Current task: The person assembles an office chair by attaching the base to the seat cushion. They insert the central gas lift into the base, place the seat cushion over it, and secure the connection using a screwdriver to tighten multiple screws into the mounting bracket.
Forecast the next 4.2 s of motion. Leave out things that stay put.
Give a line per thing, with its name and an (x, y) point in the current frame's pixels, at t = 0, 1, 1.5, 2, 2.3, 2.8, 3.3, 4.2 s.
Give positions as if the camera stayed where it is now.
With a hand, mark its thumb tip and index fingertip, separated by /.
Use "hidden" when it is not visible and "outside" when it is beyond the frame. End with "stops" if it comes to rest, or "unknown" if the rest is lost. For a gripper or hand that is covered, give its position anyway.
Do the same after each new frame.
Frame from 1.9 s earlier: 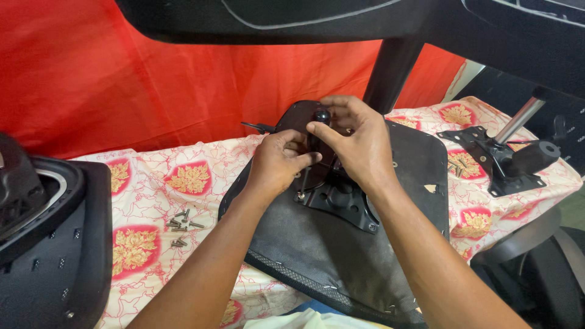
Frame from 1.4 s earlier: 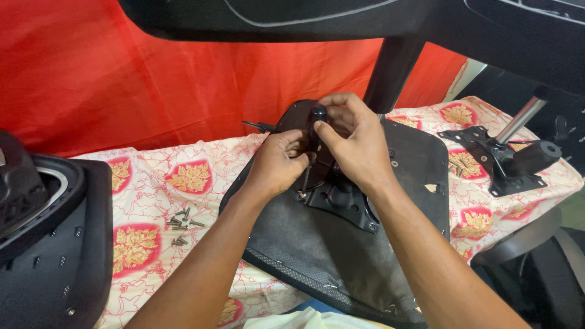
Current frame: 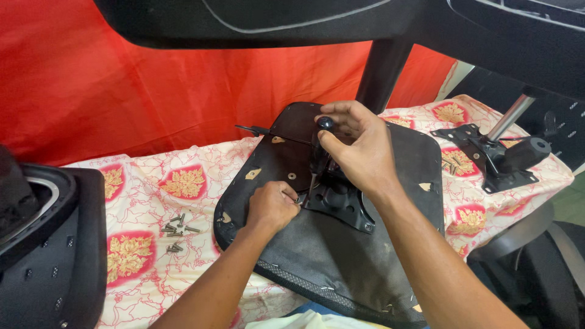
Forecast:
black-handled screwdriver: (319, 161) (324, 156) (356, 191) (379, 203) (374, 175) (367, 158) (317, 137) (219, 175)
wheeled chair base with gas lift and bracket: (384, 69) (384, 69) (384, 69) (380, 67) (375, 71) (371, 64) (294, 3) (96, 71)
silver screw: (299, 203) (302, 218) stops
left hand: (297, 207)/(295, 199) (285, 197)/(286, 189) (309, 175)/(304, 164) (383, 92)/(354, 61) (393, 84)/(368, 58) (384, 74)/(362, 49) (315, 18)/outside (170, 76)/(148, 46)
right hand: (321, 132)/(324, 111) (327, 126)/(334, 110) (354, 138)/(359, 134) (361, 150)/(370, 145) (345, 132)/(360, 110) (349, 116)/(351, 123) (277, 77)/(284, 90) (154, 127)/(165, 131)

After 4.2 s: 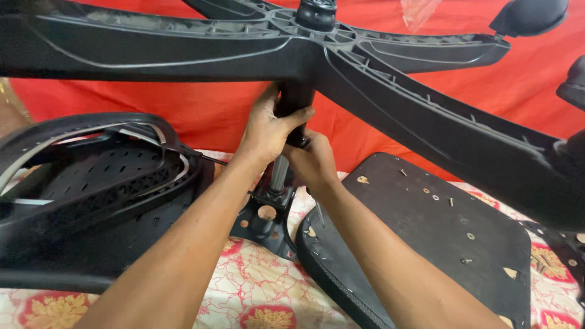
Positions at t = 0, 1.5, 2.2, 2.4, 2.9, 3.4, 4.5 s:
black-handled screwdriver: (315, 196) (344, 204) (471, 237) (492, 244) (491, 235) (469, 224) (492, 218)
wheeled chair base with gas lift and bracket: (295, 102) (268, 133) (266, 156) stops
black seat cushion: (420, 247) (420, 247) (419, 253) (419, 250) (404, 248) stops
left hand: (312, 110)/(299, 85) (287, 141)/(260, 116) (397, 229)/(367, 206) (429, 240)/(392, 204) (465, 253)/(479, 242) (457, 241)/(460, 230) (477, 233)/(475, 221)
right hand: (278, 144)/(284, 149) (390, 152)/(386, 148) (487, 186)/(480, 183) (505, 198)/(498, 192) (502, 208)/(494, 200) (488, 184)/(466, 188) (518, 205)/(502, 187)

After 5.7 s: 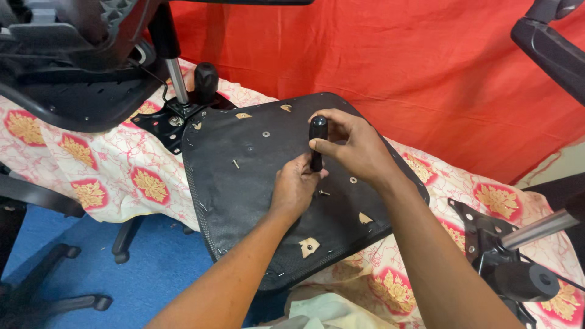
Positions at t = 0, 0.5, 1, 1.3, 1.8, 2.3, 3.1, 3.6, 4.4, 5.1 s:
black-handled screwdriver: (316, 157) (315, 155) (310, 156) (308, 154) (305, 154) stops
right hand: (313, 146)/(310, 124) (313, 141)/(310, 122) (305, 140)/(297, 120) (301, 139)/(294, 118) (299, 138)/(293, 117) (294, 140)/(289, 117) (289, 140)/(285, 117) (287, 141)/(284, 117) (291, 139)/(288, 117) (295, 141)/(293, 120)

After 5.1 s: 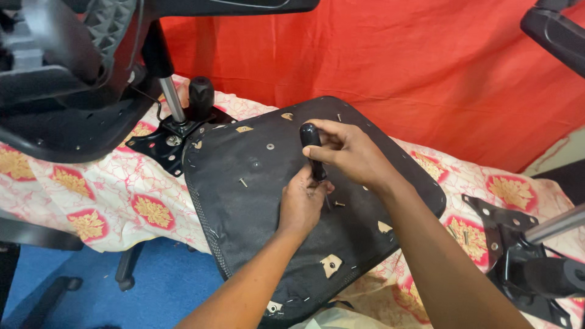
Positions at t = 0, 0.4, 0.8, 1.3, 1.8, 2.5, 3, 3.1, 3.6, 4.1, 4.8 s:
black-handled screwdriver: (317, 166) (323, 165) (340, 164) (342, 166) (340, 165) (333, 164) (334, 162) (335, 161) (343, 165) (349, 165) (383, 159)
left hand: (326, 181)/(326, 166) (329, 181)/(331, 165) (338, 179)/(344, 168) (343, 184)/(338, 178) (340, 182)/(343, 179) (333, 181)/(339, 172) (334, 180)/(338, 174) (337, 178)/(339, 174) (337, 181)/(345, 172) (351, 184)/(341, 171) (358, 184)/(356, 159)
right hand: (308, 152)/(302, 129) (314, 150)/(311, 123) (335, 142)/(333, 132) (341, 140)/(353, 124) (337, 137)/(344, 118) (332, 138)/(333, 117) (332, 143)/(332, 122) (332, 139)/(337, 120) (345, 135)/(348, 115) (356, 135)/(357, 123) (391, 126)/(393, 106)

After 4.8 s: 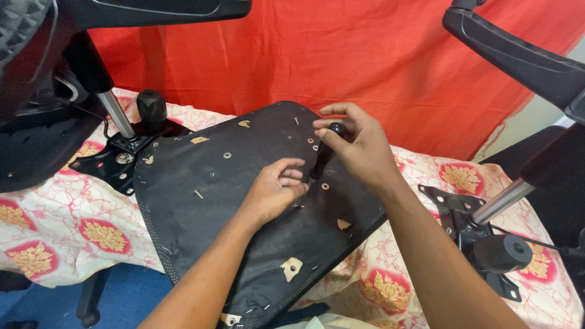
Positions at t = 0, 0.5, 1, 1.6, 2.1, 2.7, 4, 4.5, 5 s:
black-handled screwdriver: (320, 164) (348, 159) (354, 151) (372, 151) (358, 149) (358, 147) (354, 148) (365, 143) (358, 143)
silver screw: (198, 194) (198, 194) (198, 194) (198, 194) (198, 194) (200, 181) (270, 180) hidden hidden
silver screw: (298, 207) (310, 200) hidden hidden hidden hidden hidden hidden hidden
silver screw: (331, 154) (331, 154) (331, 154) (331, 154) (331, 154) (331, 154) (331, 154) (333, 148) (280, 138)
metal washer: (325, 186) (325, 186) (325, 186) (330, 194) (287, 199) stops
left hand: (307, 189)/(304, 166) (308, 200)/(308, 198) (306, 191)/(310, 190) (330, 196)/(320, 195) (251, 185)/(234, 176) (202, 184)/(199, 182) (267, 170)/(275, 170) (333, 155)/(325, 151) (276, 132)/(279, 129)
right hand: (322, 133)/(323, 113) (348, 129)/(349, 110) (355, 121)/(356, 102) (376, 123)/(373, 113) (350, 122)/(348, 109) (356, 118)/(354, 108) (349, 121)/(347, 110) (364, 118)/(362, 108) (362, 112)/(358, 105)

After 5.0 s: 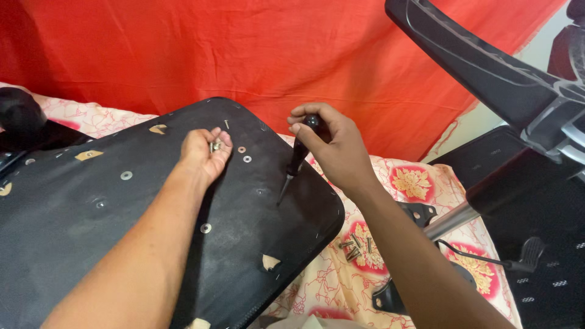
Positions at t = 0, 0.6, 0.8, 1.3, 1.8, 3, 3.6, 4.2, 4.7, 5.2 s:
black-handled screwdriver: (294, 164) (299, 157) (301, 158) (300, 158) (285, 160) (279, 173) (277, 178) (279, 176) (287, 170) (285, 162)
silver screw: (227, 123) (227, 123) (231, 118) (194, 128) hidden hidden hidden hidden hidden hidden
metal washer: (126, 175) (126, 175) (126, 175) (126, 175) (141, 168) (180, 212) hidden hidden hidden hidden
metal washer: (206, 228) (206, 228) (206, 228) (206, 228) (206, 228) (206, 228) (216, 225) (216, 216) (219, 185) hidden
left hand: (215, 136)/(218, 132) (224, 105)/(222, 113) (236, 119)/(221, 121) (192, 120)/(200, 121) (141, 169)/(121, 170) (182, 196)/(197, 190) (216, 228)/(207, 223) (218, 213)/(205, 218) (220, 165)/(220, 164) (245, 139)/(239, 144)
right hand: (298, 126)/(295, 116) (303, 120)/(300, 111) (306, 121)/(302, 111) (301, 120)/(296, 111) (272, 125)/(276, 109) (258, 152)/(257, 134) (254, 157)/(254, 139) (260, 154)/(259, 136) (275, 146)/(273, 132) (275, 141)/(273, 130)

